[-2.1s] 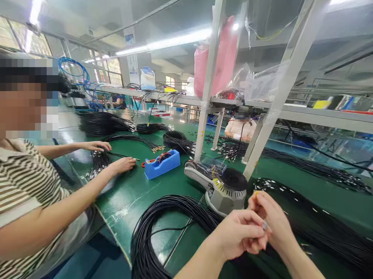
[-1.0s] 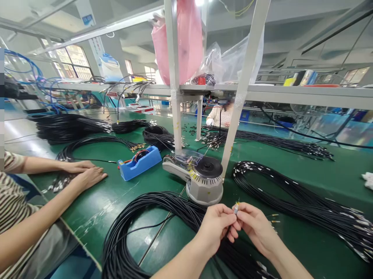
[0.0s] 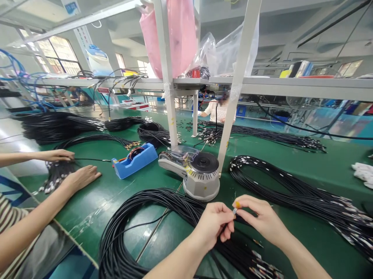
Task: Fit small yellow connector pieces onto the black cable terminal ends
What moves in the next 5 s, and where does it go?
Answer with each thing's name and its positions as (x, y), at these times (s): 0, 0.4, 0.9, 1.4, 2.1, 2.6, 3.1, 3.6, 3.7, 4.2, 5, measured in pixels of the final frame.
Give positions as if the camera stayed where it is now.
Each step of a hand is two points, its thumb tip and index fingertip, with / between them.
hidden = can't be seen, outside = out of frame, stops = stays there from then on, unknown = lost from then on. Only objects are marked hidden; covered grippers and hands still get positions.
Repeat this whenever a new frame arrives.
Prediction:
black cable with metal connector: (234, 212) (233, 211) (232, 212) (229, 204) (232, 209) (233, 210) (230, 208) (231, 204) (232, 204) (233, 207) (233, 207)
small yellow tape piece: (237, 205) (236, 205) (236, 208) (235, 207) (233, 209) (233, 210) (230, 210) (232, 206) stops
left hand: (236, 212)/(232, 216) (236, 210)/(231, 215) (233, 212)/(231, 215) (233, 207)/(228, 210) (233, 213)/(232, 214) (233, 214)/(234, 216) (228, 201)/(224, 211) (233, 209)/(229, 209) (233, 209)/(229, 210) (234, 207)/(232, 214) (234, 208)/(231, 215)
right hand: (238, 209)/(237, 212) (237, 208)/(235, 211) (237, 211)/(230, 211) (235, 207)/(237, 218) (232, 209)/(239, 222) (233, 209)/(243, 224) (230, 209)/(232, 217) (236, 206)/(235, 209) (236, 205)/(237, 211) (235, 204)/(236, 212) (235, 208)/(232, 210)

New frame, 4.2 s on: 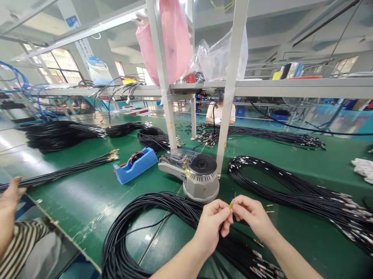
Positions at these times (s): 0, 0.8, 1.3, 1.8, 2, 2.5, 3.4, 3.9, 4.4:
black cable with metal connector: (231, 206) (231, 207) (235, 219) (234, 212) (231, 213) (239, 210) hidden hidden hidden
small yellow tape piece: hidden hidden hidden hidden hidden hidden hidden (184, 172) (203, 182)
left hand: (231, 207)/(230, 213) (231, 207)/(229, 215) (237, 216)/(236, 228) (240, 215)/(234, 219) (237, 215)/(233, 221) (235, 220)/(236, 217) (247, 249)/(250, 250) unknown
right hand: (233, 204)/(234, 211) (233, 207)/(230, 210) (235, 213)/(241, 225) (237, 211)/(234, 213) (233, 211)/(235, 215) (241, 202)/(244, 209) (228, 194)/(226, 198) (186, 174)/(188, 181) (203, 183)/(203, 191)

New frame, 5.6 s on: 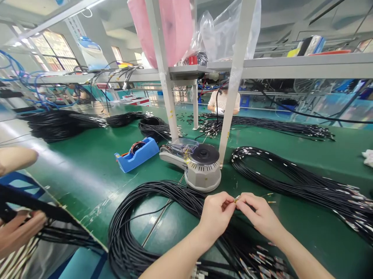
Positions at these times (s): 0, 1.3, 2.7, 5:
left hand: (235, 204)/(237, 207) (235, 202)/(230, 199) (236, 200)/(236, 210) unknown
right hand: (237, 200)/(242, 213) (238, 197)/(237, 202) (238, 199)/(234, 198) (187, 164)/(187, 166)

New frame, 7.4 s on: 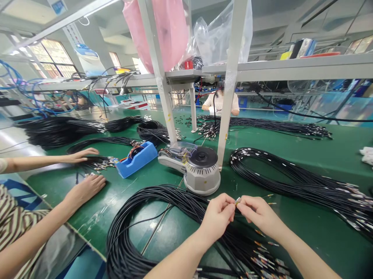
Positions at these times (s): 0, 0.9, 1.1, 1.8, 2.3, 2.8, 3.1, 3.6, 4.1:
left hand: (236, 203)/(236, 208) (237, 208)/(237, 212) (237, 205)/(233, 213) (233, 204)/(227, 203) (233, 202)/(230, 207) (233, 201)/(232, 211) (230, 198)/(232, 208) (236, 206)/(231, 206) (234, 202)/(232, 209)
right hand: (237, 203)/(249, 219) (238, 204)/(248, 218) (233, 205)/(243, 218) (235, 198)/(234, 202) (234, 195)/(234, 204) (233, 195)/(233, 204) (241, 195)/(235, 192) (237, 195)/(236, 203) (236, 199)/(234, 204)

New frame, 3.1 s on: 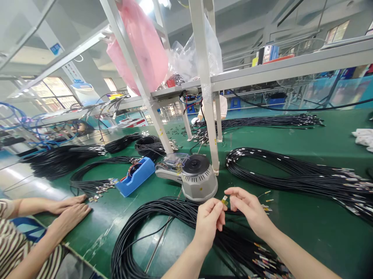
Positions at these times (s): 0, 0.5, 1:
left hand: (222, 201)/(226, 210) (229, 208)/(225, 209) (226, 204)/(226, 212)
right hand: (231, 196)/(227, 194) (228, 197)/(229, 205) (227, 201)/(226, 206)

